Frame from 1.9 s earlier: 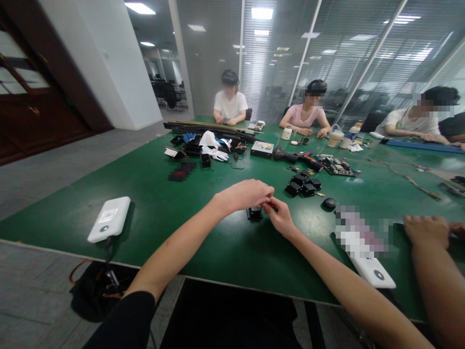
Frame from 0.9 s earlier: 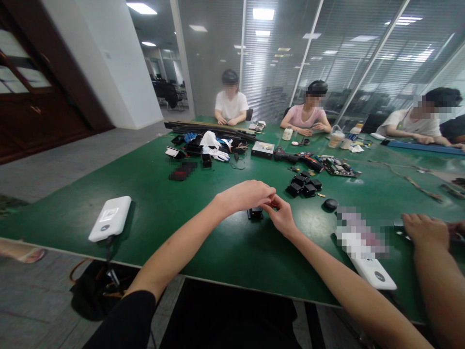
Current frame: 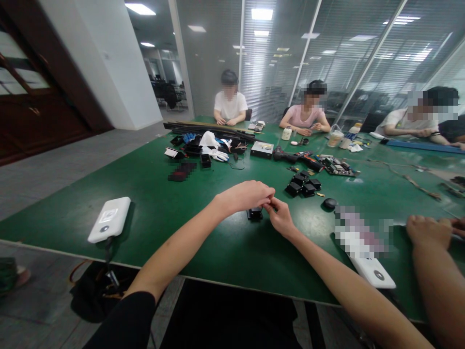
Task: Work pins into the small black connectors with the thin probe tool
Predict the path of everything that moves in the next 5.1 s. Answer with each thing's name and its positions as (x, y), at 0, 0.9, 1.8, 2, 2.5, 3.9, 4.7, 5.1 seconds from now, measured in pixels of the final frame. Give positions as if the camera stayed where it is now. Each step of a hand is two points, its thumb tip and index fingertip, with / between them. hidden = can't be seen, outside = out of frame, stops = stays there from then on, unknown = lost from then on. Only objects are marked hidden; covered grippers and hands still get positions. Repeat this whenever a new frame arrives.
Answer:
right hand: (264, 203)/(262, 206) (264, 204)/(262, 206) (271, 196)/(269, 205) (269, 197)/(271, 209) (262, 206)/(264, 204) stops

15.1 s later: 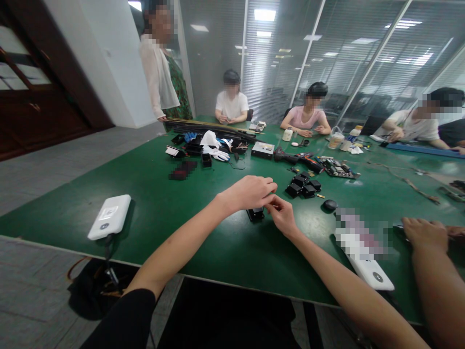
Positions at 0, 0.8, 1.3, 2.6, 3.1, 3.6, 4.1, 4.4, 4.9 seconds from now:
left hand: (274, 195)/(271, 193) (275, 194)/(269, 193) (263, 195)/(272, 197) (276, 196)/(271, 195) stops
right hand: (264, 203)/(264, 205) (268, 201)/(265, 203) (267, 204)/(266, 204) (264, 202)/(266, 206) (277, 205)/(270, 199) (273, 210)/(268, 202) (263, 204)/(267, 207) stops

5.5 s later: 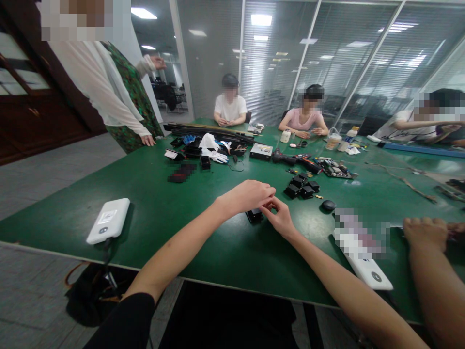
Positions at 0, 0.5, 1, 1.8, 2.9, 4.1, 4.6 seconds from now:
left hand: (273, 199)/(268, 199) (274, 200)/(268, 199) (277, 199)/(271, 197) (266, 220)/(265, 209) (261, 215)/(263, 206) (245, 210)/(262, 206) (255, 217)/(264, 197)

